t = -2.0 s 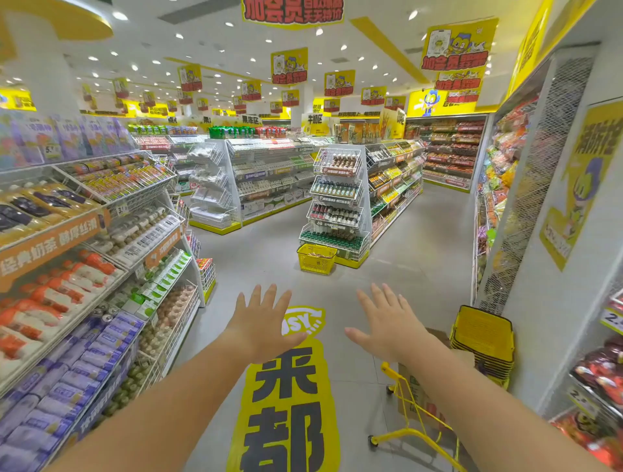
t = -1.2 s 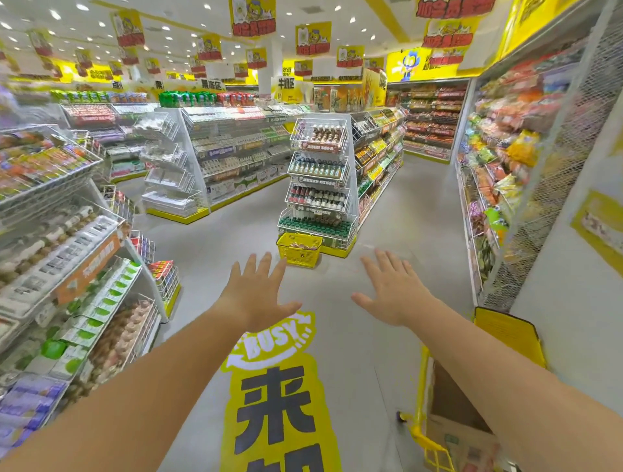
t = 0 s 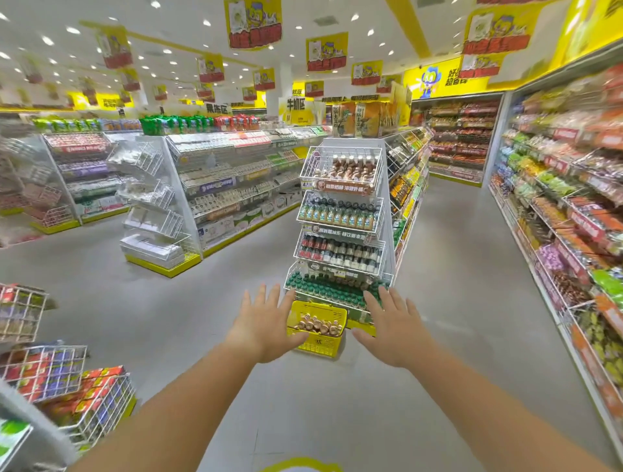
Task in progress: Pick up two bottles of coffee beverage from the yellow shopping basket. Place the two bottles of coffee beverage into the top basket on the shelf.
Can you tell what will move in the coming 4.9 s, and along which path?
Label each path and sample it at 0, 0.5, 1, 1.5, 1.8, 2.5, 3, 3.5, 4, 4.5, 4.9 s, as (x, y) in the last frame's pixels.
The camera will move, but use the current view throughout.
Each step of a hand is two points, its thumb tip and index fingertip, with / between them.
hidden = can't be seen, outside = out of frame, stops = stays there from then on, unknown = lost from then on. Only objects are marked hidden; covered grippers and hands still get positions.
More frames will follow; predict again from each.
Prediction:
brown Nescafe coffee bottle: hidden hidden hidden hidden hidden (306, 313) (305, 319) (304, 307) (309, 257) (314, 190) (319, 163)
brown Nescafe coffee bottle: hidden hidden hidden hidden hidden (318, 314) (318, 322) (316, 307) (321, 256) (326, 191) (333, 168)
left hand: (308, 328)/(291, 284) (307, 259)/(298, 238) (306, 235)/(300, 222) (303, 239)/(300, 232) (307, 260)/(305, 256) (309, 315)/(304, 313) (308, 321)/(306, 321) (305, 310)/(305, 307) (311, 260)/(309, 256) (316, 194)/(315, 188) (319, 166)/(317, 158)
right hand: (352, 322)/(367, 286) (335, 253)/(346, 236) (328, 229)/(337, 218) (317, 237)/(327, 232) (318, 256)/(327, 253) (314, 314)/(322, 312) (315, 320)/(319, 319) (313, 308)/(314, 303) (318, 256)/(320, 250) (321, 189)/(327, 184) (328, 165)/(336, 157)

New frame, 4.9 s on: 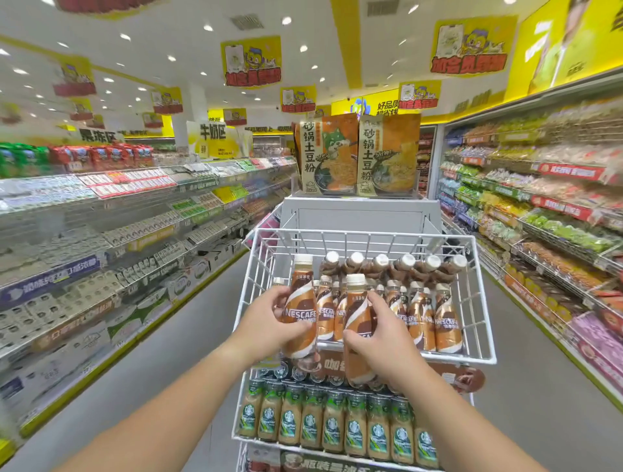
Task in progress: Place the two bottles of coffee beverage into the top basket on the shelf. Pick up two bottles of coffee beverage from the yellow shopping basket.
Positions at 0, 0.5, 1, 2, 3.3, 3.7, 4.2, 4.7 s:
brown Nescafe coffee bottle: (301, 308) (278, 290) (277, 302) (279, 306) (275, 309) stops
brown Nescafe coffee bottle: (358, 329) (315, 292) (297, 302) (297, 304) stops
left hand: (308, 327)/(296, 294) (287, 300)/(273, 276) (280, 309)/(277, 296) (280, 314)/(282, 304) (285, 440)/(277, 372) outside outside outside
right hand: (344, 327)/(365, 286) (304, 290)/(318, 269) (290, 302)/(304, 291) (291, 309)/(304, 299) (319, 435)/(335, 378) outside outside outside

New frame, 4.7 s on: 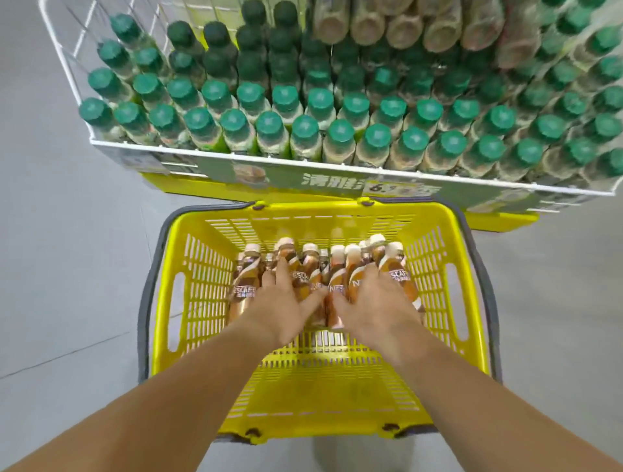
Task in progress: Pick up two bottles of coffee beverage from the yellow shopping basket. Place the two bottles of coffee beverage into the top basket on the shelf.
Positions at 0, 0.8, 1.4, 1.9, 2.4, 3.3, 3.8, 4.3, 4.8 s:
brown Nescafe coffee bottle: (291, 270) (282, 243) hidden hidden hidden hidden hidden hidden hidden
brown Nescafe coffee bottle: (356, 272) (361, 234) hidden hidden hidden hidden hidden hidden hidden
left hand: (326, 286)/(281, 254) (301, 273)/(292, 235) unknown
right hand: (334, 291)/(364, 276) (337, 275)/(362, 243) unknown

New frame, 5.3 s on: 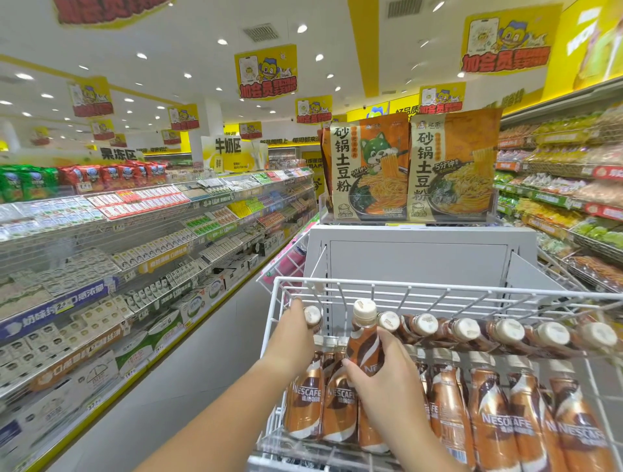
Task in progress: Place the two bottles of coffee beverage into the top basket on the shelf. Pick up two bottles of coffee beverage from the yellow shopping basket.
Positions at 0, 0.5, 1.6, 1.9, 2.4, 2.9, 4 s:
brown Nescafe coffee bottle: (364, 343) (356, 330) (336, 320) stops
left hand: (306, 329)/(309, 315) (306, 403)/(307, 362) (238, 432)/(240, 389) (239, 409)/(243, 383) (242, 429)/(240, 387) outside outside
right hand: (346, 355)/(376, 321) (337, 346)/(360, 312) (326, 334)/(342, 308) (326, 338)/(344, 309) (325, 390)/(351, 347) outside outside

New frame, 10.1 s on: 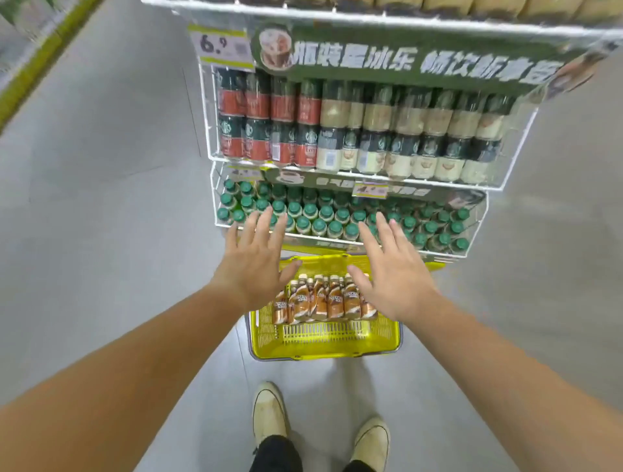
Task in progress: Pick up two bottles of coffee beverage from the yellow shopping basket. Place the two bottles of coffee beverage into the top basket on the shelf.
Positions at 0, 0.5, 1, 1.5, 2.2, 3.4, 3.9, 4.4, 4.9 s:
brown Nescafe coffee bottle: (302, 298) (302, 298) (303, 296) (296, 295) (278, 209) hidden hidden hidden hidden
brown Nescafe coffee bottle: (335, 298) (335, 298) (333, 299) (328, 299) (347, 226) hidden hidden hidden hidden
left hand: (300, 256)/(279, 214) (304, 314)/(292, 290) (309, 294)/(293, 295) (304, 294)/(295, 298) (297, 223)/(282, 227) unknown
right hand: (350, 262)/(364, 220) (331, 321)/(340, 297) (325, 295)/(333, 286) (319, 294)/(326, 286) (332, 215)/(339, 202) unknown

